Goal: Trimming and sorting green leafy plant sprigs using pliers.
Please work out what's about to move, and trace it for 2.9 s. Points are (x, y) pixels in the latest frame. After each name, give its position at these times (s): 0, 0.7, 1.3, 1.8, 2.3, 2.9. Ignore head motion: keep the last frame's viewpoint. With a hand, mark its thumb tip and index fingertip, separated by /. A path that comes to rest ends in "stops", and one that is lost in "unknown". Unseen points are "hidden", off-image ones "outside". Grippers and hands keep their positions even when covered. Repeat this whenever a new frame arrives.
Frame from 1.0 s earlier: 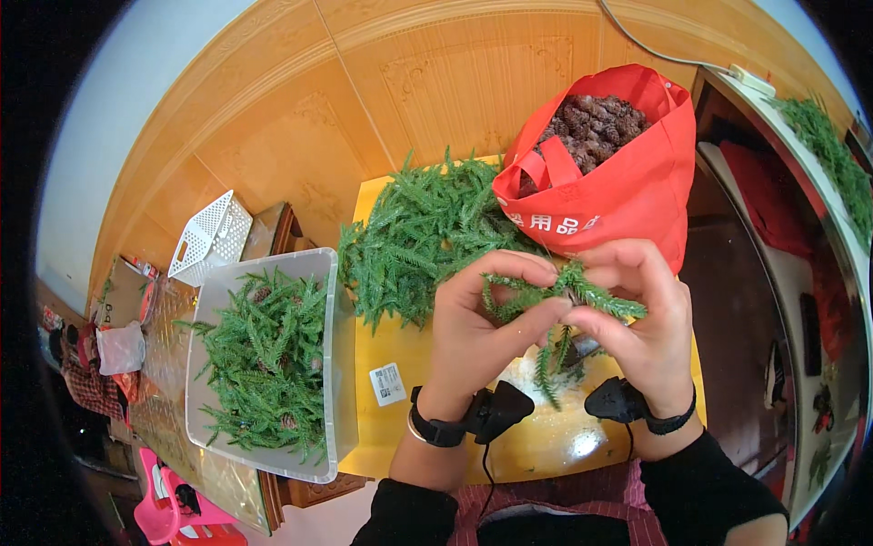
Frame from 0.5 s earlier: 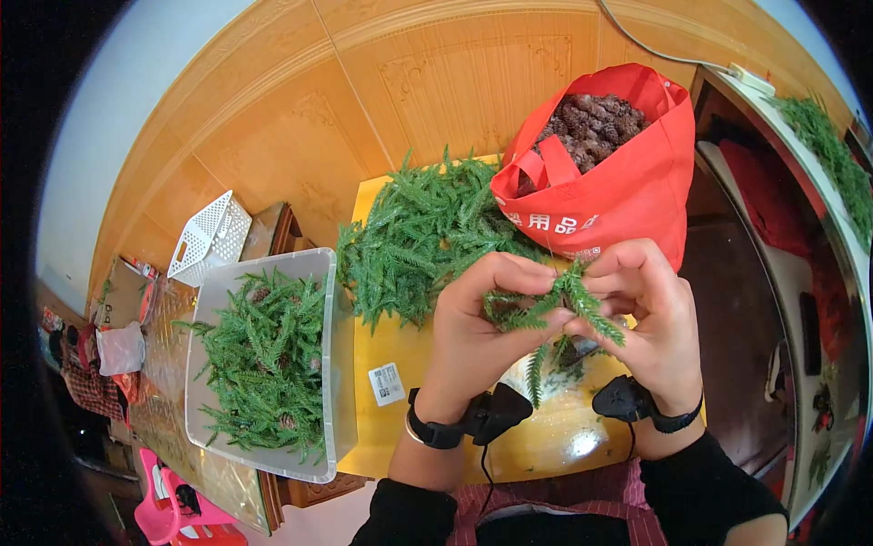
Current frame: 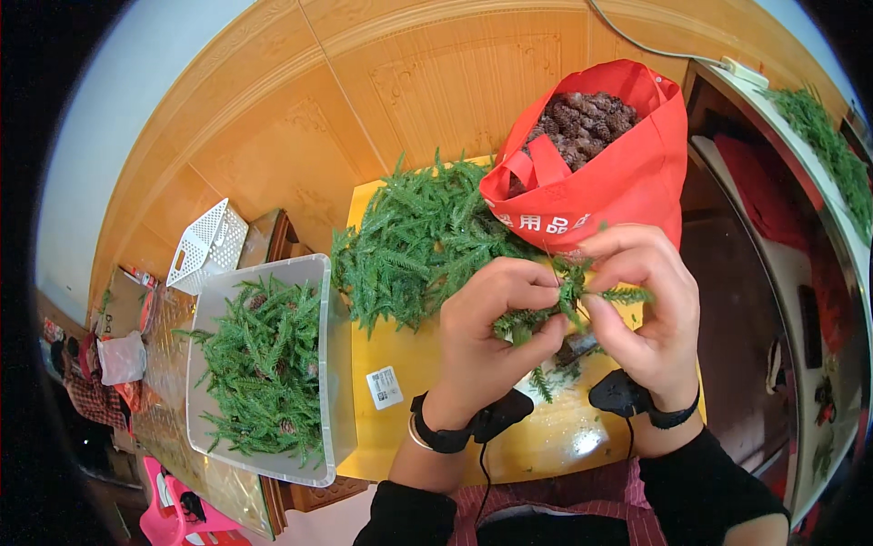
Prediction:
green pine sprig bunch with wire: (562, 308) (566, 317) (575, 324) (565, 324) (564, 323) (561, 307)
left hand: (557, 318)/(548, 301) (555, 327)/(558, 308) (561, 334)/(564, 325) (556, 330)/(560, 314) stops
right hand: (597, 291)/(598, 272) (585, 315)/(591, 244) (593, 323)/(595, 296) (591, 318)/(606, 309) (585, 316)/(614, 316) (578, 288)/(595, 255)

